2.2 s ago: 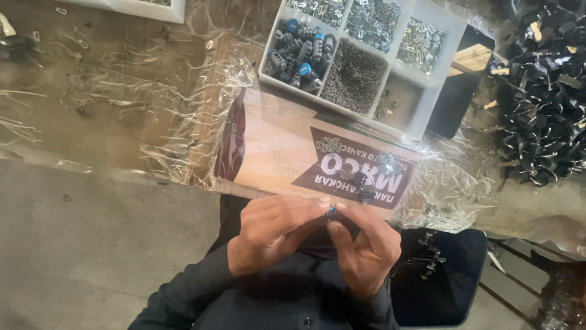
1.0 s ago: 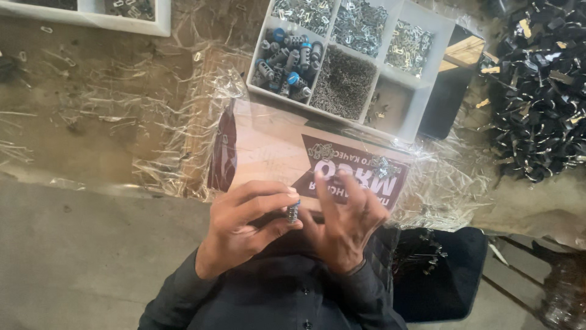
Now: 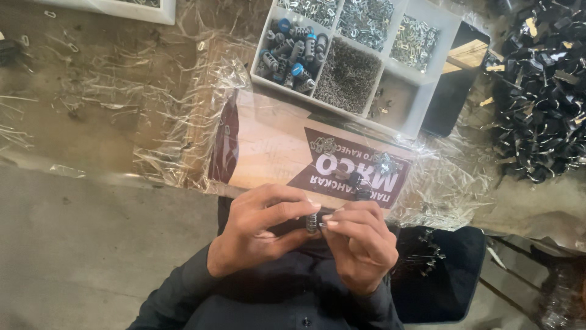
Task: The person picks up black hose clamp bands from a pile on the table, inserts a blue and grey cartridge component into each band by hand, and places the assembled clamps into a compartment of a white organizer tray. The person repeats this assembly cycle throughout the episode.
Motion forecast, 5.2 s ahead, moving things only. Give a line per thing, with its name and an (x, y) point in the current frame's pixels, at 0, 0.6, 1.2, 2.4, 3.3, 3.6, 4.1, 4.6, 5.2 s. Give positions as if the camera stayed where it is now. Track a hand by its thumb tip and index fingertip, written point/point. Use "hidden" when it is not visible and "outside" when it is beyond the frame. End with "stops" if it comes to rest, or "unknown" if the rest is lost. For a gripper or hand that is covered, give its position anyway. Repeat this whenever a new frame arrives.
grey lock cylinder with blue cap: (312, 222) (314, 221) (321, 222) (316, 205) (312, 210) (309, 210) hidden hidden hidden
black-headed keys on a ring: (359, 186) (359, 186) (359, 186) (351, 211) (332, 211) (337, 207) hidden hidden hidden
left hand: (310, 234)/(314, 207) (315, 232)/(317, 206) (320, 234)/(324, 204) (310, 212)/(316, 195) (307, 220)/(307, 200) (302, 214)/(300, 193) (296, 200)/(290, 168) (309, 194)/(307, 160) (318, 168)/(311, 160)
right hand: (322, 223)/(331, 220) (329, 231)/(330, 221) (332, 224)/(343, 197) (343, 214)/(348, 199) (329, 214)/(327, 200) (332, 218)/(331, 206) (454, 135)/(466, 97) (331, 201)/(334, 191) (331, 196)/(342, 177)

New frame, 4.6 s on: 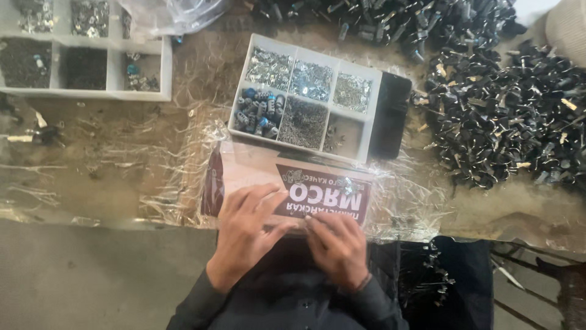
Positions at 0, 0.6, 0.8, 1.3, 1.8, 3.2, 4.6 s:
grey lock cylinder with blue cap: hidden hidden hidden hidden (321, 168) (304, 129) (297, 124)
left hand: (287, 222)/(282, 193) (293, 199)/(286, 193) (264, 149)/(268, 140) (265, 112)/(270, 99) (311, 176)/(314, 153) (301, 143)/(303, 115) (295, 136)/(293, 110)
right hand: (310, 228)/(310, 218) (309, 223)/(314, 204) (333, 205)/(340, 193) (307, 178)/(317, 165) (330, 169)/(321, 160) (312, 137)/(311, 134) (310, 133)/(311, 125)

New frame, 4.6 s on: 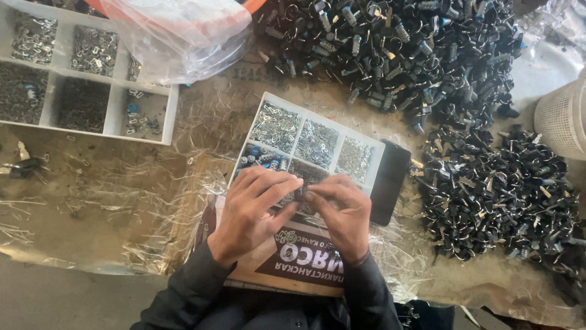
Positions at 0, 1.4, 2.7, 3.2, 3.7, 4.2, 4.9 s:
right hand: (308, 194)/(310, 187) (308, 184)/(313, 175) (313, 191)/(318, 186) (312, 191)/(319, 187) (312, 195)/(319, 189) (313, 198)/(317, 192) (316, 201)/(324, 197)

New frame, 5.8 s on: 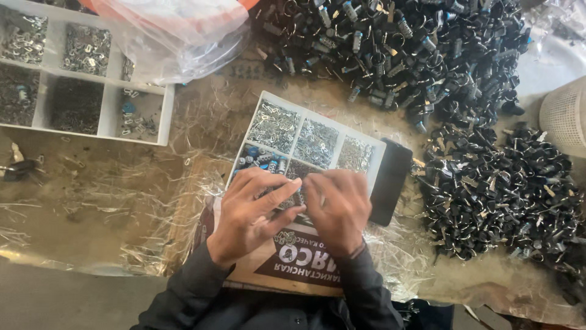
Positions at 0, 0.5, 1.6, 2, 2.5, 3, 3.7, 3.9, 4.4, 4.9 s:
grey lock cylinder with blue cap: (299, 196) (297, 200) (298, 206) (297, 194) (296, 192) (297, 195) (298, 199) (300, 203) (297, 216) (285, 206)
left hand: (297, 209)/(297, 182) (294, 210)/(291, 185) (297, 217)/(300, 195) (295, 206)/(297, 180) (294, 203)/(290, 181) (296, 205)/(296, 184) (297, 208)/(298, 187) (299, 211)/(302, 194) (297, 228)/(293, 201) (287, 219)/(283, 193)
right hand: (309, 184)/(313, 178) (307, 205)/(302, 201) (308, 215)/(306, 207) (313, 181)/(316, 173) (309, 189)/(311, 187) (305, 198)/(307, 193) (304, 202)/(304, 199) (310, 200)/(313, 193) (309, 216)/(310, 204) (424, 179)/(427, 169)

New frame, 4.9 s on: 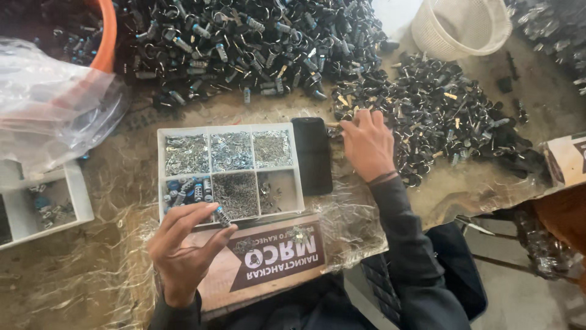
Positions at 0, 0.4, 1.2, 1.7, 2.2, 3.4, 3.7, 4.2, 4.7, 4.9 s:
grey lock cylinder with blue cap: (222, 216) (224, 212) (206, 231) (297, 290) outside (223, 307) (254, 305) (273, 305) (263, 307) (194, 318)
left hand: (231, 227)/(211, 205) (233, 223)/(215, 202) (219, 235)/(193, 223) (305, 299)/(291, 279) outside (232, 312)/(209, 299) (259, 314)/(245, 294) (277, 317)/(266, 292) (264, 315)/(251, 296) (207, 326)/(178, 311)
right hand: (344, 136)/(342, 127) (345, 136)/(345, 126) (346, 215)/(344, 206) (343, 236)/(350, 220) (210, 321)/(198, 295) (267, 305)/(250, 298) (275, 297)/(276, 289) (281, 296)/(284, 294) (272, 293)/(266, 280) (212, 303)/(203, 281)

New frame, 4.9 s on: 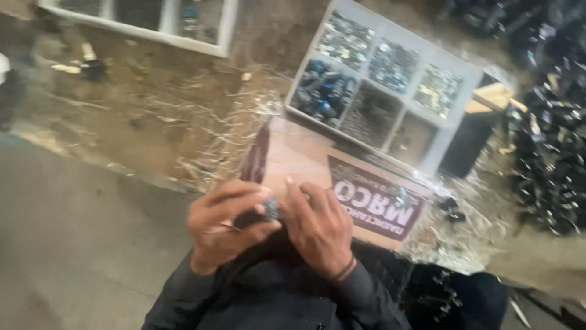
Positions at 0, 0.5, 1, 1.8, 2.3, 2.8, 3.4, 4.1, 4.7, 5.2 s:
grey lock cylinder with blue cap: (271, 209) (253, 196) (238, 191) (338, 239) (348, 247) (357, 250) (352, 236) (358, 245) (363, 250) (367, 254)
left hand: (276, 224)/(263, 194) (262, 209)/(247, 180) (247, 203)/(229, 175) (335, 251)/(340, 222) (342, 258)/(349, 232) (350, 260)/(361, 237) (349, 249)/(356, 222) (352, 256)/(362, 230) (355, 257)/(367, 236) (355, 261)/(371, 239)
right hand: (285, 207)/(290, 183) (270, 211)/(281, 170) (278, 217)/(288, 183) (371, 239)/(376, 237) (357, 241)/(361, 240) (361, 249)/(363, 235) (352, 240)/(376, 221) (369, 251)/(380, 251) (364, 253)/(374, 254) (367, 256)/(375, 256)

